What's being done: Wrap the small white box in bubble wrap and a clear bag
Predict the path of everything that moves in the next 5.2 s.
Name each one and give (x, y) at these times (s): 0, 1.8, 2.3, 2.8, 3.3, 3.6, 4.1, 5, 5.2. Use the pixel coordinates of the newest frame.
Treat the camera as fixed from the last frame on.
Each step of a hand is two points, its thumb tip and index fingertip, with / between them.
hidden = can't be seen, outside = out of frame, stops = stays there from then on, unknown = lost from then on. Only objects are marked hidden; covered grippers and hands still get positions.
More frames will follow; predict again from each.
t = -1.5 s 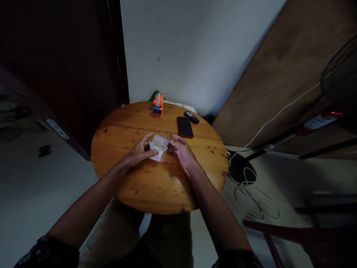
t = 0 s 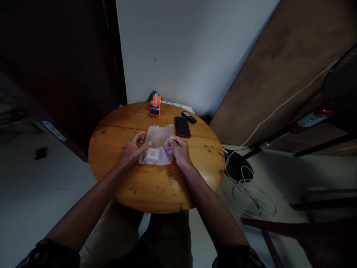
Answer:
small white box with red logo: (153, 154) (153, 154) (153, 154) (193, 151) (192, 150) (192, 150) (192, 150) (191, 150) (180, 142)
bubble wrap sheet: (158, 145) (153, 147) (155, 151) (154, 152) (154, 151) (154, 152) (152, 153) stops
left hand: (150, 143)/(145, 134) (151, 166)/(151, 149) (153, 170)/(150, 147) (152, 171)/(151, 150) (149, 172)/(150, 151) (144, 174)/(147, 154) (154, 177)/(154, 164) (155, 181)/(156, 166) (156, 180)/(156, 166)
right hand: (169, 139)/(168, 142) (172, 138)/(171, 131) (164, 146)/(162, 135) (189, 154)/(191, 144) (156, 159)/(156, 147) (153, 159)/(157, 147) (160, 154)/(157, 146) (188, 153)/(192, 144) (177, 150)/(179, 137)

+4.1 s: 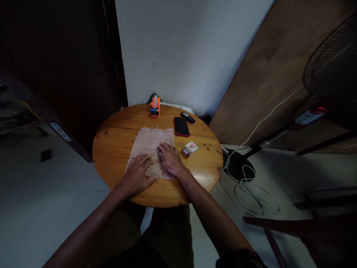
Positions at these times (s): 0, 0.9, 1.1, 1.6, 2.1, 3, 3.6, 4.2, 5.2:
small white box with red logo: (190, 148) (190, 149) (179, 141) (155, 150) (155, 151) (156, 151) stops
bubble wrap sheet: (152, 152) (152, 153) (152, 153) (153, 153) (152, 153) (154, 147) (156, 146) stops
left hand: (155, 175)/(155, 162) (156, 178)/(157, 164) (157, 177)/(157, 164) (148, 170)/(152, 163) (148, 169)/(151, 164) (147, 162)/(149, 163) (153, 150)/(151, 151) (158, 148)/(154, 149) (157, 151)/(154, 149)
right hand: (160, 153)/(157, 146) (188, 152)/(191, 143) (176, 148)/(178, 136) (157, 157)/(155, 142) (157, 156)/(156, 146) (156, 157)/(156, 147) (165, 147)/(162, 143) (165, 149)/(166, 150) (167, 147)/(166, 146)

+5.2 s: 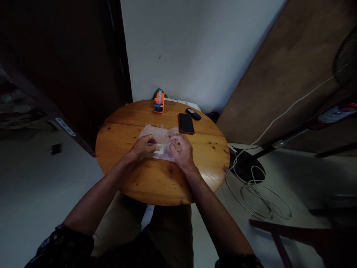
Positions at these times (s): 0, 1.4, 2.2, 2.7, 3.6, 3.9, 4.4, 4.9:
bubble wrap sheet: (160, 142) (151, 141) (154, 140) (157, 140) (165, 145) (164, 145) (166, 144) (163, 143)
left hand: (159, 148)/(156, 145) (140, 149)/(135, 149) (150, 143)/(148, 143) (157, 148)/(157, 150) (158, 152)/(165, 149) (159, 152)/(164, 149) (159, 151)/(162, 152) (161, 152)/(163, 152)
right hand: (170, 144)/(168, 143) (156, 153)/(151, 152) (157, 152)/(152, 146) (161, 152)/(158, 145) (174, 148)/(174, 148) (172, 149)/(173, 151) (173, 149)/(177, 139) unknown

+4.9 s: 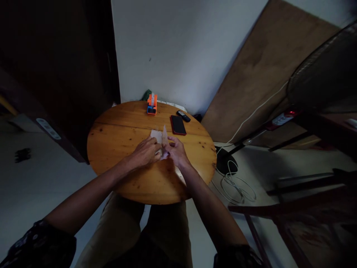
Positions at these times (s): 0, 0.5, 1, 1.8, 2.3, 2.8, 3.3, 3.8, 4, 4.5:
bubble wrap sheet: (160, 144) (157, 142) (156, 142) (157, 144) (157, 144) (156, 144) (156, 141) (159, 144) (158, 149) (158, 154)
left hand: (159, 153)/(160, 153) (159, 153)/(162, 139) (160, 150)/(159, 140) (156, 154)/(158, 144) (157, 155)/(159, 150) (157, 155)/(165, 146) (156, 155)/(162, 148) (156, 154)/(156, 147) (155, 153)/(152, 139) (151, 157)/(158, 148)

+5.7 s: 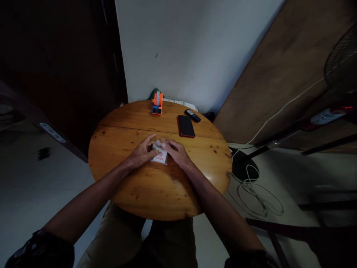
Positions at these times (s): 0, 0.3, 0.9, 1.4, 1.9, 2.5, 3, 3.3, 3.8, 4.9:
left hand: (160, 152)/(157, 135) (160, 152)/(158, 135) (157, 146)/(157, 136) (157, 147)/(158, 138) (157, 148)/(157, 137) (149, 140)/(149, 132) (147, 140)/(146, 131) (148, 142)/(149, 134) (149, 143)/(150, 136) (159, 150)/(160, 150)
right hand: (162, 145)/(161, 148) (163, 142)/(160, 143) (161, 147)/(157, 146) (161, 153)/(157, 151) (168, 149)/(164, 149) (174, 143)/(172, 143) (168, 148)/(166, 139) (168, 149)/(165, 143) (169, 147)/(168, 142) (157, 134)/(161, 139)

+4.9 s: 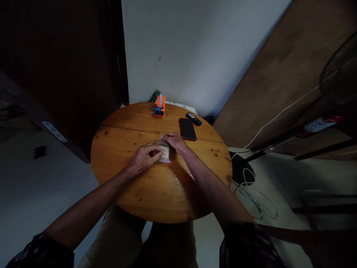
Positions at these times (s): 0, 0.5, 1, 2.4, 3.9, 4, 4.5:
right hand: (160, 136)/(164, 141) (163, 136)/(163, 139) (163, 147)/(160, 150) (164, 151)/(160, 153) (164, 154)/(159, 155) (164, 154)/(159, 155) (174, 155)/(168, 155)

